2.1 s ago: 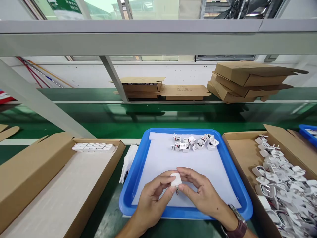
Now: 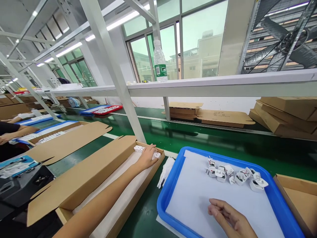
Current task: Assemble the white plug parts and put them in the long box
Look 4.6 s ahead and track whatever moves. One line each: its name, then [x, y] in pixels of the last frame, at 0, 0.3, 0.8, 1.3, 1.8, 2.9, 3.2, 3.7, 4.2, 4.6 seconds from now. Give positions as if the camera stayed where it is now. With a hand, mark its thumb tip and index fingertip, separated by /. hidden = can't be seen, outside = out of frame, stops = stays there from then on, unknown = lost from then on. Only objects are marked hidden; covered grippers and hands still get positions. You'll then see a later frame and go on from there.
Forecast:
white plug adapter: [212, 172] [212, 172] [205, 171] [221, 198] [211, 200] [212, 196] [211, 199] stops
left hand: [160, 155]/[158, 151] [176, 152]/[176, 147] [208, 177]/[209, 173] [221, 199]/[219, 186] [211, 194]/[218, 193] [212, 200]/[213, 191] [212, 205]/[211, 192] [209, 203]/[209, 195] [210, 209]/[213, 197] [209, 206]/[212, 196]

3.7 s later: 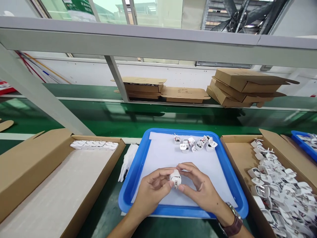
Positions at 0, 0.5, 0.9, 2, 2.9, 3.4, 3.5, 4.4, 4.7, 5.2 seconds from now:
white plug adapter: [175, 178] [177, 178] [177, 178] [178, 178] [125, 171] [63, 152] [65, 151] [70, 151] stops
white plug adapter: [177, 139] [177, 139] [177, 139] [177, 139] [177, 139] [177, 139] [177, 139] [177, 139] [177, 138] [191, 179]
left hand: [174, 181]/[175, 172] [175, 186]/[177, 174] [174, 183]/[177, 174] [181, 188]/[181, 169] [125, 177]/[127, 161] [70, 150]/[64, 146] [72, 149]/[66, 145] [172, 139]/[171, 131] [183, 138]/[179, 130] [190, 181]/[191, 175]
right hand: [179, 186]/[177, 167] [181, 182]/[175, 168] [181, 183]/[175, 171] [180, 178]/[176, 168] [181, 176]/[178, 172] [179, 178]/[175, 174] [178, 179]/[175, 175] [185, 177]/[176, 178] [186, 176]/[177, 174] [199, 169]/[183, 165]

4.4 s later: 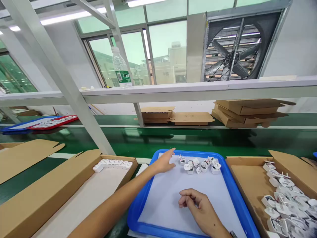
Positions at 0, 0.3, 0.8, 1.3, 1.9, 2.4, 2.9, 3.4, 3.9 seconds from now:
white plug adapter: [182, 161] [182, 158] [191, 195] [190, 196] [180, 194] [178, 194] [176, 189] stops
left hand: [177, 159]/[176, 152] [187, 158]/[183, 151] [186, 193]/[190, 190] [190, 198]/[195, 193] [180, 192]/[187, 196] [180, 192]/[182, 192] [176, 191]/[180, 183] [177, 194]/[179, 187] [177, 198]/[181, 188]
right hand: [184, 193]/[178, 196] [185, 191]/[179, 192] [196, 184]/[184, 181] [190, 186]/[182, 181] [186, 191]/[179, 184] [185, 196]/[182, 190] [186, 197]/[179, 188] [183, 196]/[178, 189] [182, 195]/[177, 185]

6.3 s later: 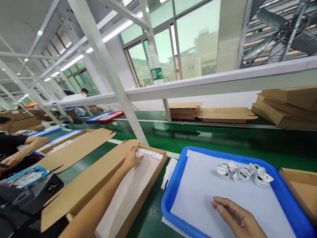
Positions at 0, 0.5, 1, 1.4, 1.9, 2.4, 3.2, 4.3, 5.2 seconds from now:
white plug adapter: [223, 173] [223, 173] [221, 167] [218, 166] [223, 199] [212, 197] [207, 197] [210, 191] [215, 195]
left hand: [142, 151]/[140, 147] [215, 180]/[213, 159] [226, 178]/[219, 161] [224, 174]/[217, 155] [226, 208]/[225, 191] [213, 197]/[217, 194] [207, 198]/[213, 190] [209, 199]/[215, 190] [212, 203]/[217, 194]
right hand: [216, 203]/[210, 200] [219, 201]/[213, 209] [219, 202]/[214, 208] [230, 194]/[221, 194] [231, 197]/[226, 187] [220, 204]/[219, 198] [219, 207]/[212, 198] [217, 202]/[212, 187] [218, 206]/[213, 192]

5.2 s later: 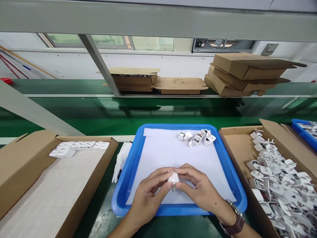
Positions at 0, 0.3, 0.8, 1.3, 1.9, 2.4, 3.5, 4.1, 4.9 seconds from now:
white plug adapter: [173, 178] [174, 178] [176, 178] [171, 174] [63, 156] [67, 152] [74, 153] stops
white plug adapter: [181, 136] [181, 136] [181, 136] [181, 136] [181, 136] [181, 136] [170, 144] [170, 176] [170, 174]
left hand: [171, 183]/[175, 173] [171, 184]/[175, 172] [176, 185]/[179, 166] [172, 188]/[174, 170] [69, 150]/[65, 144] [70, 149]/[64, 143] [177, 153]/[176, 136] [168, 188]/[175, 171] [168, 177]/[170, 174]
right hand: [177, 183]/[172, 171] [178, 181]/[172, 170] [177, 177]/[174, 170] [180, 174]/[176, 170] [176, 179]/[173, 172] [174, 181]/[172, 176] [181, 175]/[177, 163] [179, 177]/[174, 171] [183, 183]/[174, 177]

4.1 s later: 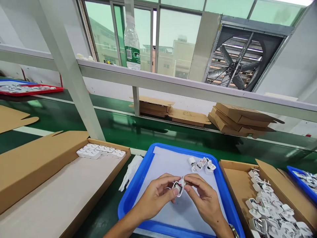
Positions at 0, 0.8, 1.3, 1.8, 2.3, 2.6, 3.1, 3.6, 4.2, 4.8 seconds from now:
white plug adapter: [178, 188] [177, 186] [175, 187] [178, 189] [177, 188] [180, 190] [180, 191] [178, 192] [179, 191] [179, 195]
left hand: [180, 190]/[184, 181] [176, 187]/[178, 185] [175, 186]/[176, 184] [177, 189]/[181, 180] [177, 192]/[181, 184] [178, 196]/[183, 188] [179, 196]/[184, 187] [180, 191]/[181, 188] [181, 190]/[184, 185] [181, 192]/[184, 188]
right hand: [186, 187]/[183, 180] [187, 196]/[183, 185] [181, 202]/[179, 190] [186, 195]/[184, 188] [181, 203]/[178, 192] [183, 194]/[179, 185] [183, 193]/[179, 185] [183, 193]/[178, 183] [183, 191]/[179, 184] [182, 194]/[178, 185]

